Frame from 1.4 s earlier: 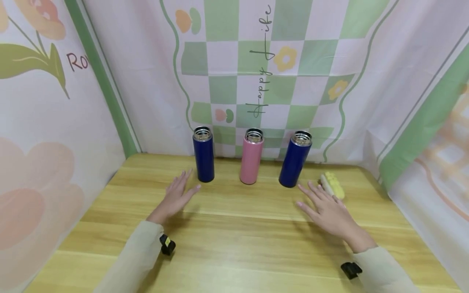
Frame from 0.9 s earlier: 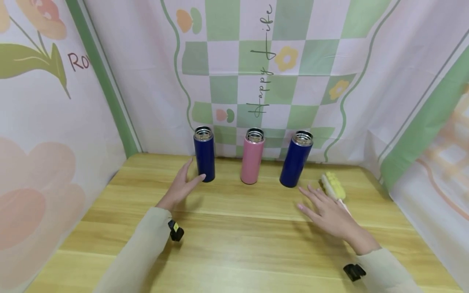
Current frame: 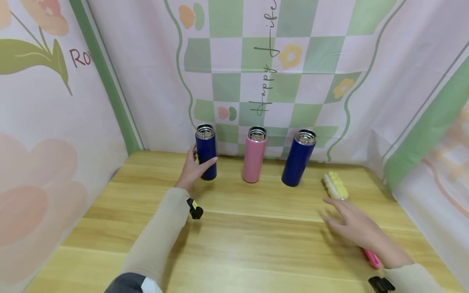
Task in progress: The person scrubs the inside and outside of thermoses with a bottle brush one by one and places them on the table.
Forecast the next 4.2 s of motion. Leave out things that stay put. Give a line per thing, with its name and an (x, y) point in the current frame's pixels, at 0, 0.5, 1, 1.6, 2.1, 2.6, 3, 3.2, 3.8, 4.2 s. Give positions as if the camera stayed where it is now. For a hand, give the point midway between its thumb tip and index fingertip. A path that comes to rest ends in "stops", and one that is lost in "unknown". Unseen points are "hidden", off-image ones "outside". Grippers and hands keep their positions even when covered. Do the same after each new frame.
dark blue thermos: (207, 153) (207, 153) (207, 154) (206, 156) (204, 159) (203, 160) (204, 160) (205, 161) (210, 168) (219, 172)
bottle brush with pink handle and yellow sponge head: (350, 214) (350, 214) (350, 214) (351, 217) (358, 216) (353, 199) (357, 191) (360, 189) (363, 187) (364, 187)
left hand: (214, 150) (217, 150) (216, 151) (215, 153) (214, 155) (213, 156) (214, 157) (215, 159) (220, 169) (224, 176)
right hand: (332, 208) (352, 219) (363, 231) (369, 239) (372, 237) (380, 214) (389, 205) (393, 201) (396, 190) (400, 184)

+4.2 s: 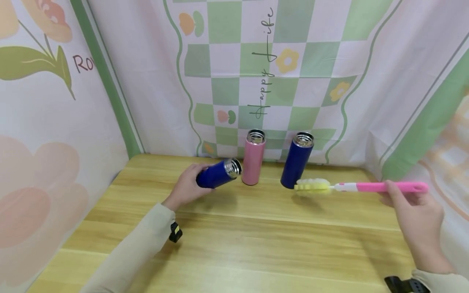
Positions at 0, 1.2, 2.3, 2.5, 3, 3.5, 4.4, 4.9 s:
dark blue thermos: (218, 174) (228, 190) (230, 192) stops
bottle brush with pink handle and yellow sponge head: (359, 187) (335, 187) (320, 186) (315, 186) (308, 187) (302, 187) (290, 188) (283, 191)
left hand: (223, 178) (231, 191) (235, 193) stops
right hand: (396, 184) (377, 180) (362, 180) (358, 181) (350, 180) (343, 181) (328, 183) (319, 187)

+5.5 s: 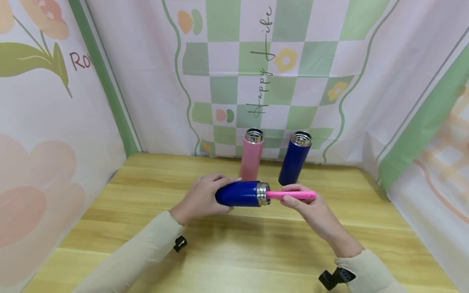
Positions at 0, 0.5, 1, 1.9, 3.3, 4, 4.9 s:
dark blue thermos: (242, 194) (242, 194) (238, 196) (233, 195) (231, 191) (238, 191) (244, 195)
bottle brush with pink handle and yellow sponge head: (271, 195) (272, 194) (283, 190) (293, 188) (294, 186) (286, 188) (275, 195)
left hand: (247, 195) (246, 195) (242, 197) (237, 197) (237, 192) (243, 193) (249, 196)
right hand: (292, 194) (303, 190) (318, 184) (332, 179) (333, 179) (322, 182) (301, 191)

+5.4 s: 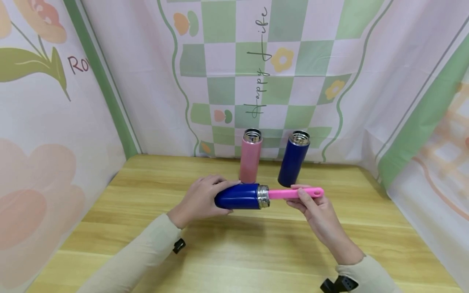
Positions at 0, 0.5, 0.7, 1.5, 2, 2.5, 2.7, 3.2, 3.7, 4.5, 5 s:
dark blue thermos: (241, 196) (237, 196) (237, 195) (231, 193) (230, 193) (228, 192) (227, 193) (224, 194) (219, 195) (223, 195) (223, 193)
bottle brush with pink handle and yellow sponge head: (273, 195) (279, 192) (281, 191) (295, 187) (296, 186) (303, 185) (303, 185) (308, 186) (316, 183) (305, 180) (307, 184)
left hand: (246, 197) (242, 197) (242, 196) (238, 195) (235, 195) (233, 194) (232, 194) (228, 195) (222, 196) (227, 196) (228, 194)
right hand: (305, 189) (318, 184) (320, 183) (336, 177) (338, 177) (345, 177) (347, 176) (351, 177) (360, 176) (348, 177) (350, 179)

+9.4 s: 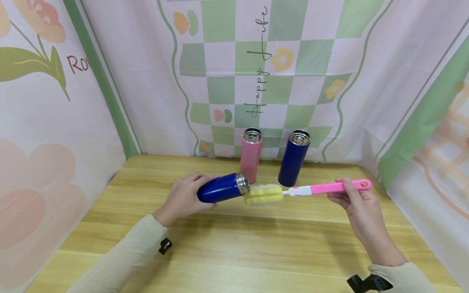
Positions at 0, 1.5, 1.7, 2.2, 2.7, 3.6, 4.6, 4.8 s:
dark blue thermos: (223, 188) (212, 186) (213, 187) (216, 187) (213, 184) (215, 189) (215, 196) (215, 196)
bottle brush with pink handle and yellow sponge head: (308, 190) (295, 180) (294, 180) (291, 182) (284, 197) (287, 200) (293, 180) (296, 179)
left hand: (227, 191) (224, 177) (224, 175) (225, 173) (217, 170) (218, 176) (227, 185) (226, 183)
right hand: (349, 181) (339, 180) (337, 180) (334, 184) (326, 192) (328, 190) (335, 178) (338, 178)

